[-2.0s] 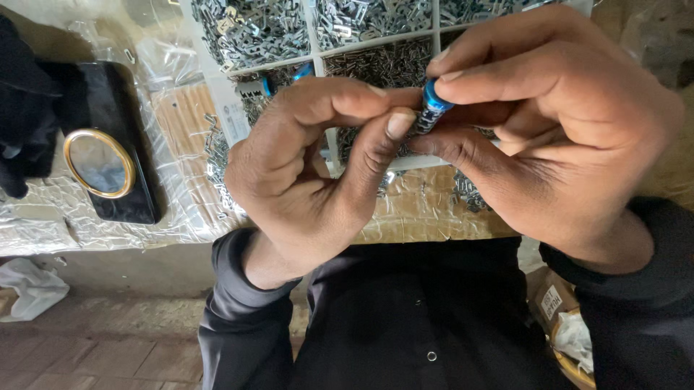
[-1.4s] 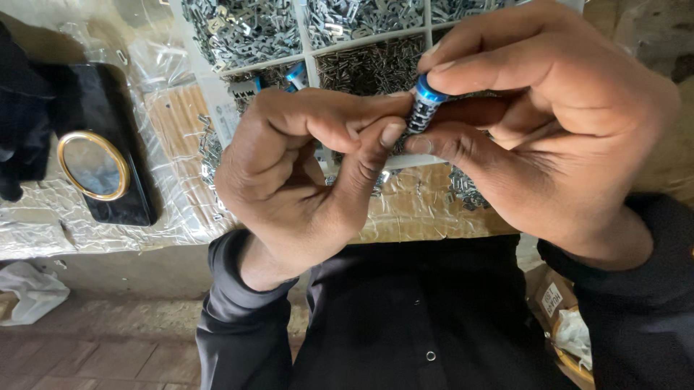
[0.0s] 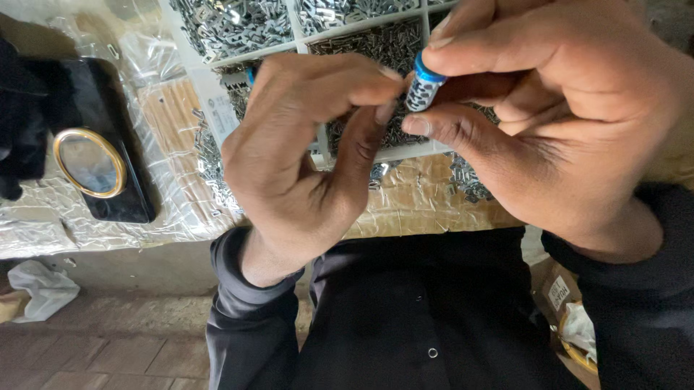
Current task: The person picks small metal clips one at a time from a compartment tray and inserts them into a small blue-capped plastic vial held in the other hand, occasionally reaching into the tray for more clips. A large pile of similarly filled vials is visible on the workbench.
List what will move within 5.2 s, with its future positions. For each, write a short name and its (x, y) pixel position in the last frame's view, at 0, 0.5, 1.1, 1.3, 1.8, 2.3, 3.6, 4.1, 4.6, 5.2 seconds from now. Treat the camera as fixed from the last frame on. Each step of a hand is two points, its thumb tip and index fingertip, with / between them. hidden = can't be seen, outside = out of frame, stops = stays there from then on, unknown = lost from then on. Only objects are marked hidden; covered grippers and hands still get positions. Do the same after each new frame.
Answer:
blue-capped slotted cylinder: (424, 83) (419, 108) (417, 85) (422, 98) (418, 108) (397, 116) (390, 171) (492, 252) (480, 252) (660, 226)
left hand: (385, 99)/(378, 86) (389, 135)/(354, 113) (389, 95)/(357, 81) (384, 119)/(344, 118) (388, 122)/(350, 119) (393, 138)/(353, 117) (373, 169)/(361, 157) (584, 44)/(604, 22) (561, 89)/(604, 98) (477, 210)/(508, 198)
right hand: (427, 101)/(449, 50) (423, 133)/(437, 97) (436, 101)/(452, 45) (422, 113)/(455, 65) (415, 130)/(444, 76) (406, 137)/(407, 112) (392, 173)/(417, 169) (482, 269)/(508, 243) (473, 271)/(494, 249) (616, 237)/outside

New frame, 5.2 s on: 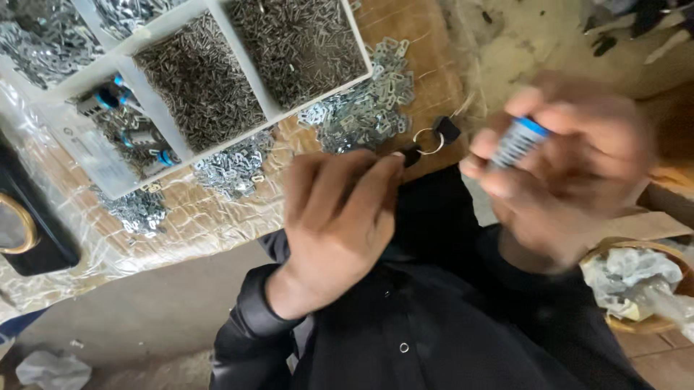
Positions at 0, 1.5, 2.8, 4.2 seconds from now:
blue-capped slotted cylinder: (517, 143) (354, 246) (357, 241) (379, 245)
left hand: (380, 178)/(393, 157) (319, 272)/(309, 274) (354, 251)/(343, 253) (337, 255)/(336, 257)
right hand: (492, 166)/(548, 103) (364, 266)/(354, 227) (365, 265)/(357, 228) (387, 263)/(382, 226)

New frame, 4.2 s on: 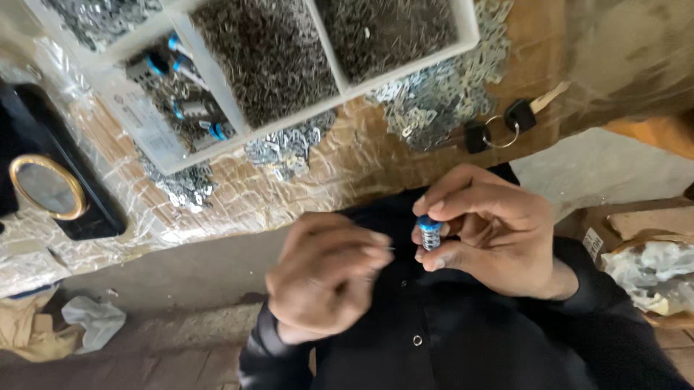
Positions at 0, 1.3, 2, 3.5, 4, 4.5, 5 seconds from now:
blue-capped slotted cylinder: (429, 233) (406, 229) (366, 251) (367, 249) (391, 242) (378, 241) (595, 148)
left hand: (385, 240)/(386, 244) (390, 239)/(390, 244) (361, 274)/(357, 259) (300, 211)/(233, 195) (303, 218)/(294, 218) (367, 267)/(369, 264) (473, 151)/(495, 112)
right hand: (436, 252)/(435, 214) (413, 251)/(410, 215) (380, 271)/(365, 242) (380, 271)/(362, 230) (403, 265)/(390, 225) (389, 255)/(376, 224) (587, 158)/(608, 144)

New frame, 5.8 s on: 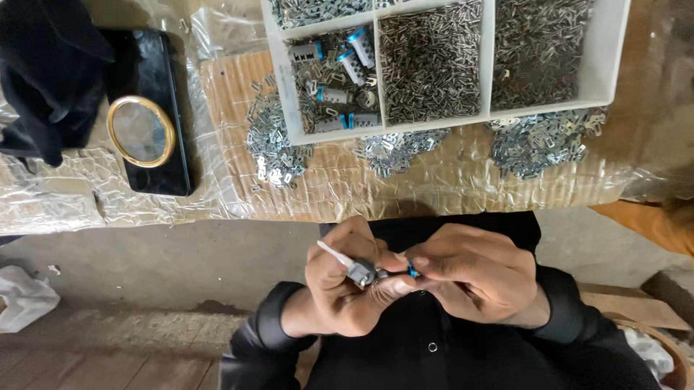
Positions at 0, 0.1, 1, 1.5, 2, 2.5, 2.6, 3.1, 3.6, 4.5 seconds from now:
pair of black-headed keys on a ring: (367, 273) (373, 302) hidden hidden hidden hidden hidden hidden hidden hidden
blue-capped slotted cylinder: hidden hidden outside (511, 16) (502, 41) (487, 59) (488, 65) (483, 78) (481, 76) (485, 63)
left hand: (420, 276)/(400, 251) (439, 302)/(440, 283) (396, 75)/(395, 68) (451, 65)/(444, 47) (437, 73)/(431, 58) (459, 75)/(454, 55) (457, 73)/(444, 51) (456, 82)/(443, 71) (453, 82)/(432, 76) (445, 75)/(415, 43)
right hand: (414, 276)/(419, 257) (415, 307)/(424, 279) (526, 10)/outside (511, 50)/outside (493, 71)/outside (485, 81)/(518, 14) (481, 89)/(517, 26) (477, 99)/(513, 51) (478, 89)/(503, 61) (487, 80)/(520, 22)

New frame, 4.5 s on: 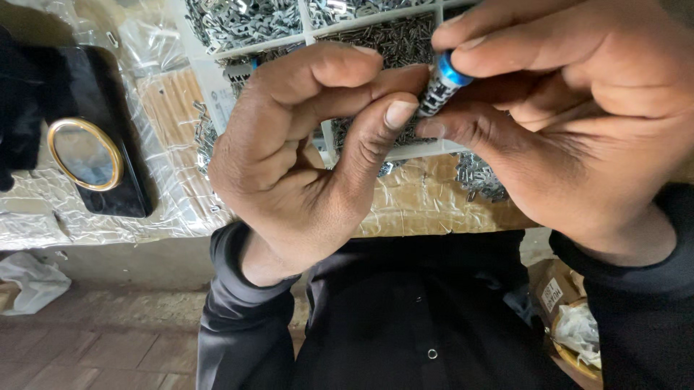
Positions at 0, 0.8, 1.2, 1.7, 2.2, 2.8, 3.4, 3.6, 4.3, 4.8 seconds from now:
blue-capped slotted cylinder: (442, 85) (434, 88) (450, 51) (440, 75) (423, 94) (451, 54) (452, 52) (443, 60) (438, 81) (436, 90)
left hand: (390, 106)/(352, 73) (399, 95)/(359, 66) (387, 63)/(370, 54) (415, 112)/(392, 101) (418, 121)/(394, 106) (403, 90)/(384, 76) (412, 84)/(401, 68) (417, 99)/(393, 91) (409, 109)/(389, 104) (402, 123)/(377, 121)
right hand: (447, 101)/(477, 40) (441, 99)/(469, 48) (448, 89)/(480, 29) (441, 97)/(467, 37) (439, 124)/(444, 82) (436, 100)/(467, 31) (437, 88)/(470, 19) (455, 100)/(478, 27) (439, 105)/(465, 43) (434, 104)/(473, 55)

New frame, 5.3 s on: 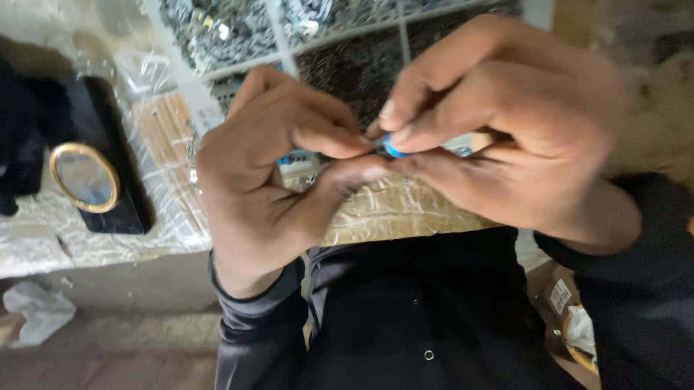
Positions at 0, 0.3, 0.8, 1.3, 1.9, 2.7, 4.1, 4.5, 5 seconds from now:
blue-capped slotted cylinder: (390, 146) (367, 190) (610, 227) (480, 252) (653, 225) (482, 273) (426, 290) (435, 317) (454, 284)
pair of black-headed keys on a ring: hidden hidden hidden hidden (553, 188) (519, 200) stops
left hand: (392, 150)/(359, 141) (376, 189)/(340, 161) (541, 112)/(528, 102) unknown
right hand: (390, 151)/(416, 119) (368, 172)/(384, 169) (567, 240)/(625, 207) (474, 271)/(495, 244) (603, 239)/outside (481, 294)/(497, 261) (434, 307)/(428, 278) (438, 327)/(428, 298) (461, 303)/(458, 261)

